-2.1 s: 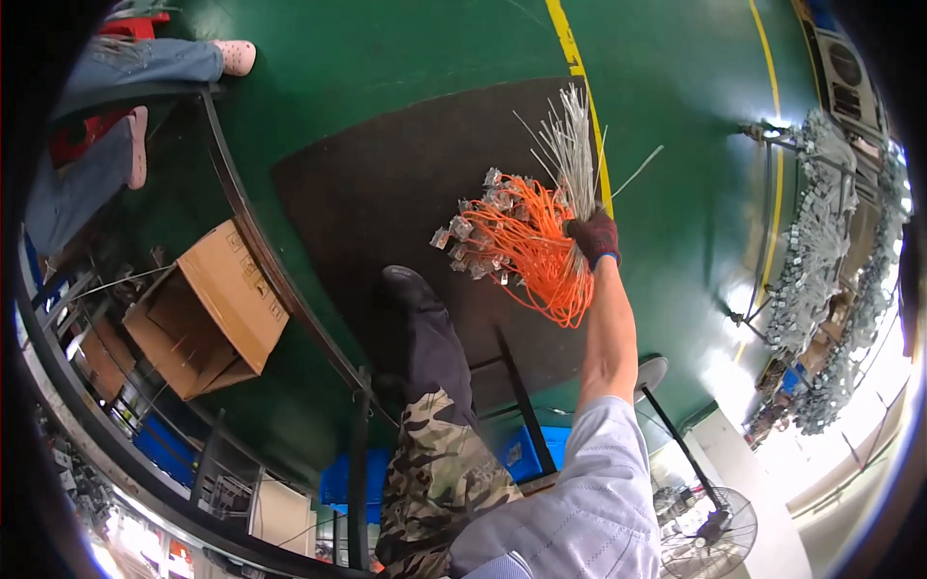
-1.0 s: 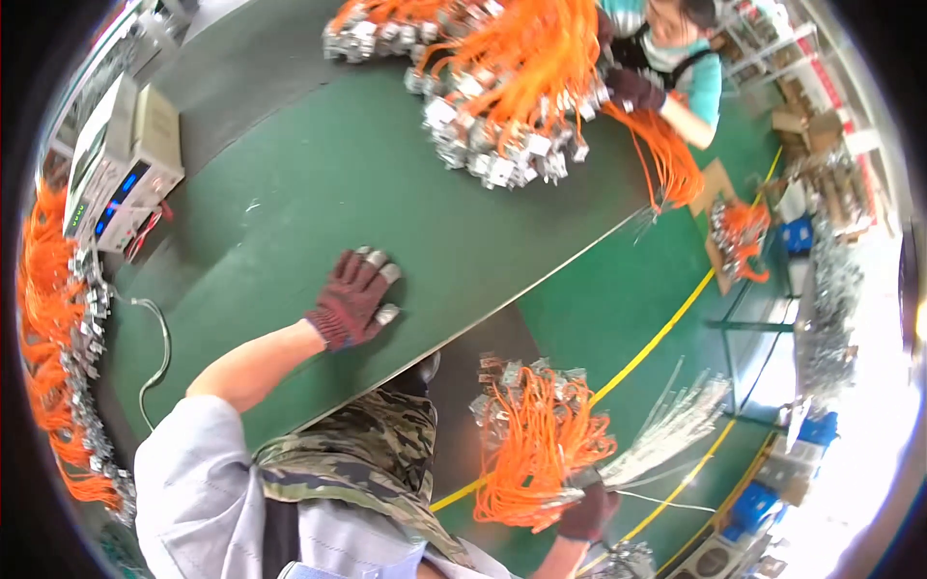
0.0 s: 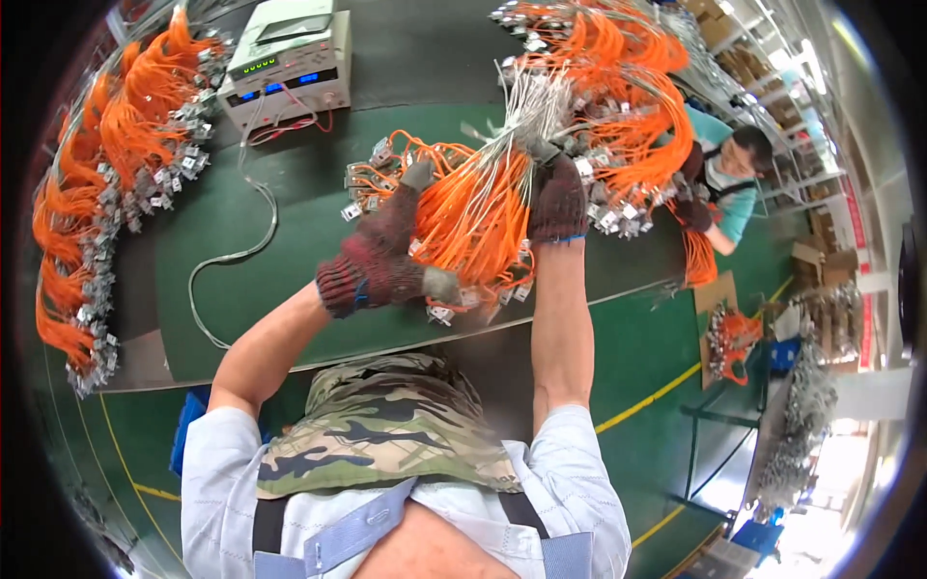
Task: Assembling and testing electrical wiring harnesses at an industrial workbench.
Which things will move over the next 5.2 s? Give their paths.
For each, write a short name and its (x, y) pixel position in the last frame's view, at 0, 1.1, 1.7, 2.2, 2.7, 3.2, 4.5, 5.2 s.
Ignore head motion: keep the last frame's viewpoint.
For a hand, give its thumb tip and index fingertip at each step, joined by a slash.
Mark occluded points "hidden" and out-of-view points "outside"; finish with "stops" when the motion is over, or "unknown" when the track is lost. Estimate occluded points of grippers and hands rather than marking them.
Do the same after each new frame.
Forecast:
large bundle of orange wire harnesses: (463, 217) (452, 230) (428, 235) (405, 263) (302, 308) (238, 376) (132, 436) (202, 245)
small bundle of orange wire harnesses: hidden (503, 202) (499, 195) (486, 179) (476, 161) (443, 163) (104, 272) (122, 229)
left hand: (455, 295)/(426, 166) (476, 172)/(472, 165) (440, 206)/(437, 178) (405, 240)/(405, 231) (244, 232)/(246, 218) (188, 328)/(177, 291) (90, 470)/(82, 450) (164, 199)/(182, 166)
right hand: (538, 149)/(522, 138) (497, 248)/(509, 236) (432, 275)/(450, 240) (512, 201)/(522, 201) (519, 97)/(497, 95) (497, 94)/(481, 100) (94, 217)/(99, 215) (252, 306)/(230, 208)

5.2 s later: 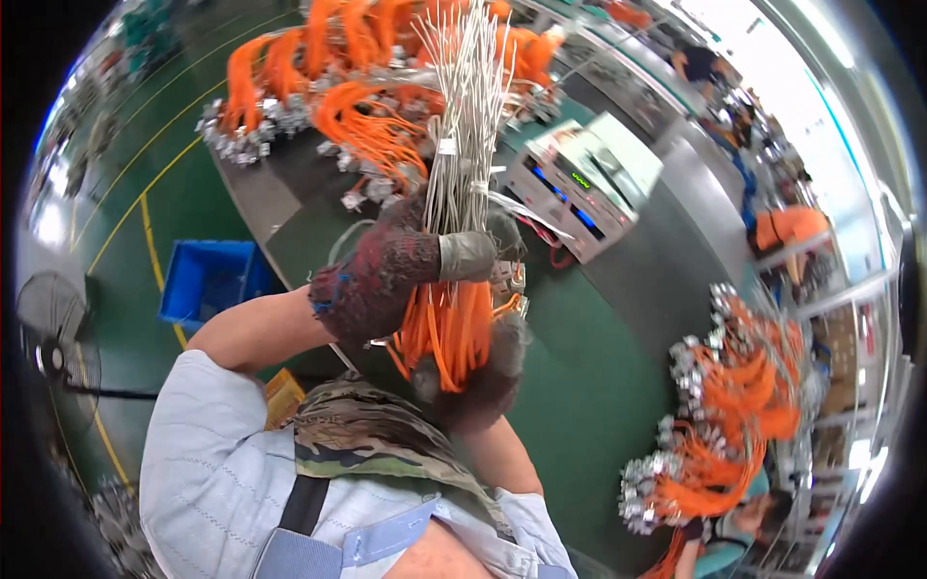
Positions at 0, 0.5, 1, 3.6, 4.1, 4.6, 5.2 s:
large bundle of orange wire harnesses: (452, 297) (509, 412) (504, 395) (529, 350) (535, 346) (507, 342) (507, 342)
left hand: (480, 248)/(501, 223) (583, 396)/(579, 396) (620, 369)/(604, 383) (543, 298)/(540, 291) (512, 298)/(515, 259) (352, 370)/(365, 356) (337, 389)/(335, 384)
right hand: (418, 357)/(501, 311) (618, 353)/(602, 312) (669, 365)/(626, 314) (471, 287)/(475, 271) (489, 298)/(491, 278) unknown

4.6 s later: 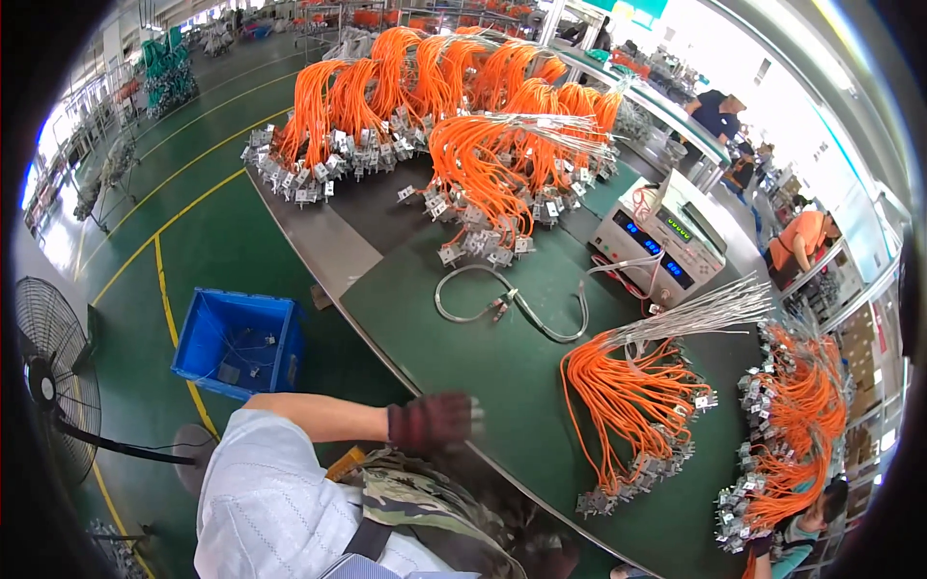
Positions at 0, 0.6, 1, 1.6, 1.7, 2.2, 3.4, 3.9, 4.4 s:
left hand: (459, 446)/(478, 429) (414, 466)/(408, 461) (405, 477)/(401, 474) (402, 486)/(422, 481) (397, 483)/(413, 477) (337, 445)/(342, 438) (332, 438)/(334, 428) (261, 415)/(264, 404) (383, 444)/(380, 431)

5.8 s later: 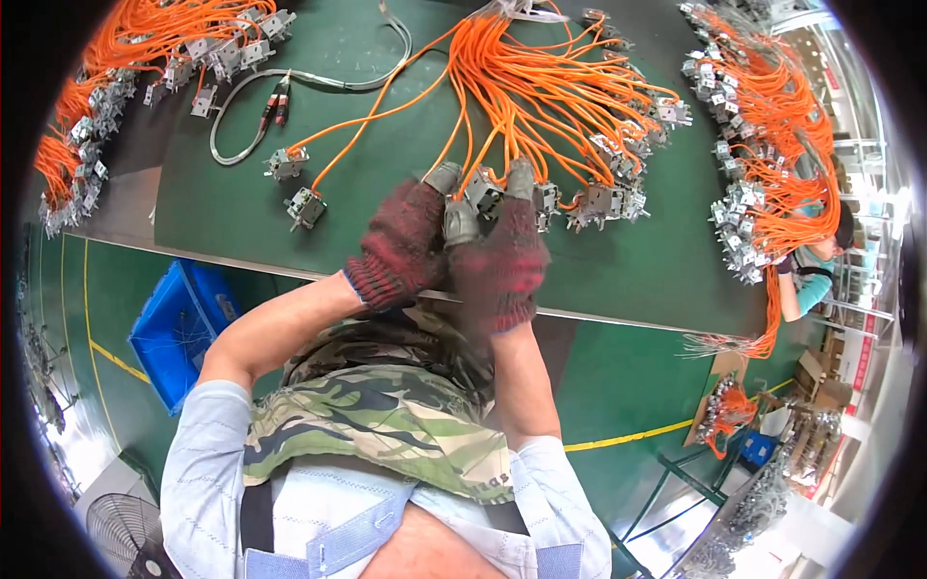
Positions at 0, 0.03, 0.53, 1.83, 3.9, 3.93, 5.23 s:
large bundle of orange wire harnesses: (521, 94) (522, 93) (511, 91) (504, 94) (530, 87) (529, 87) (515, 76)
left hand: (461, 254)/(456, 179) (462, 246)/(458, 181) (382, 215)/(411, 164) (398, 241)/(401, 200) (465, 191)/(489, 160) (479, 199)/(504, 164) (534, 177)/(574, 163)
right hand: (456, 216)/(515, 171) (456, 213)/(512, 170) (490, 188)/(501, 154) (433, 237)/(440, 203) (484, 244)/(509, 221) (510, 246)/(548, 224) (566, 247)/(583, 240)

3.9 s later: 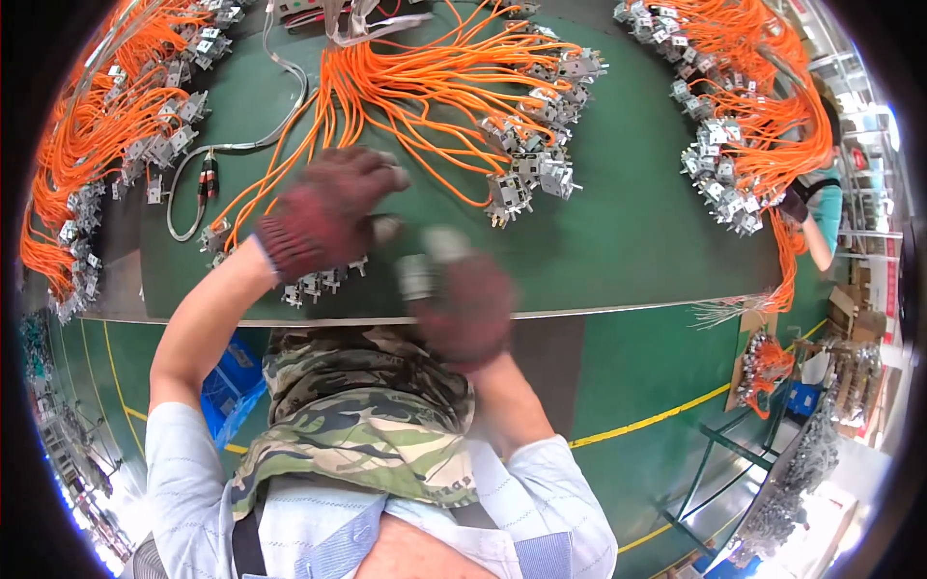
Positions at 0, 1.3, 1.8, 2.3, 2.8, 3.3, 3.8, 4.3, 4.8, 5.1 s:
large bundle of orange wire harnesses: (406, 94) (381, 91) (381, 85) (388, 92) (391, 94) (390, 84) (396, 108) (394, 90) stops
left hand: (381, 223)/(396, 182) (423, 187)/(456, 160) (459, 134)/(488, 132) (465, 153)/(498, 145) (489, 178)/(489, 166) (482, 158)/(494, 154) (494, 196)/(498, 189) (437, 171)/(427, 120) (394, 40)/(384, 24) (391, 41)/(386, 29)
right hand: (421, 263)/(449, 232) (484, 250)/(500, 237) (525, 220)/(542, 180) (531, 232)/(555, 192) (504, 218)/(526, 189) (503, 224)/(529, 194) (508, 245)/(510, 216) (504, 205)/(528, 176) (376, 268)/(408, 242) (442, 227)/(499, 183)

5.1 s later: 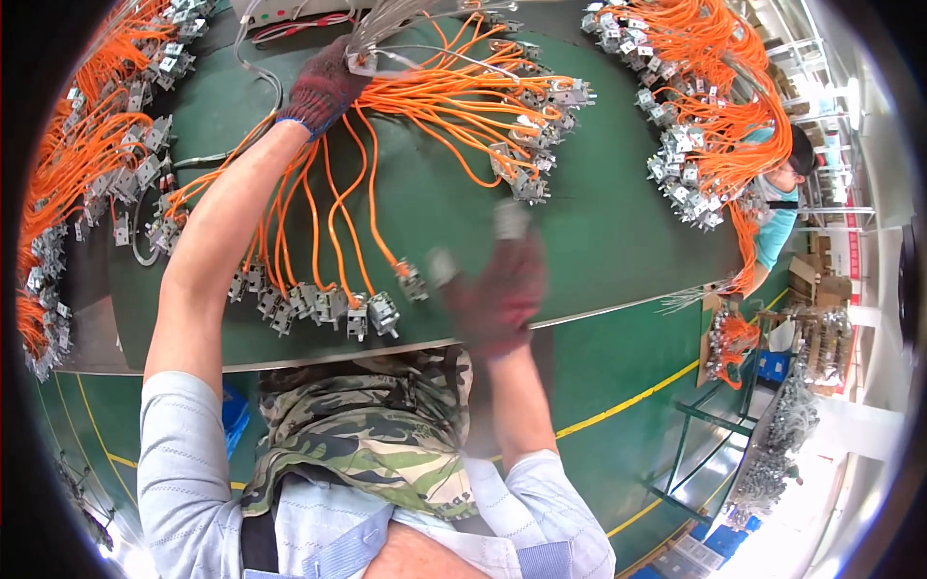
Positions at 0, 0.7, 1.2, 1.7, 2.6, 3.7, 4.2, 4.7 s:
large bundle of orange wire harnesses: (377, 109) (384, 128) (381, 125) (373, 128) (387, 129) (375, 120) (385, 122) (371, 124)
left hand: (367, 58)/(361, 44) (374, 73)/(345, 36) (419, 252)/(430, 217) (424, 297)/(428, 292) (428, 252)/(440, 241) (483, 172)/(504, 131) (496, 187)/(502, 174) (484, 202)/(499, 186)
right hand: (438, 254)/(494, 210) (454, 224)/(470, 194) (484, 254)/(512, 219) (500, 253)/(506, 228) (506, 223)/(496, 195) (497, 201)/(504, 187) (519, 218)/(550, 198) (493, 225)/(521, 173)

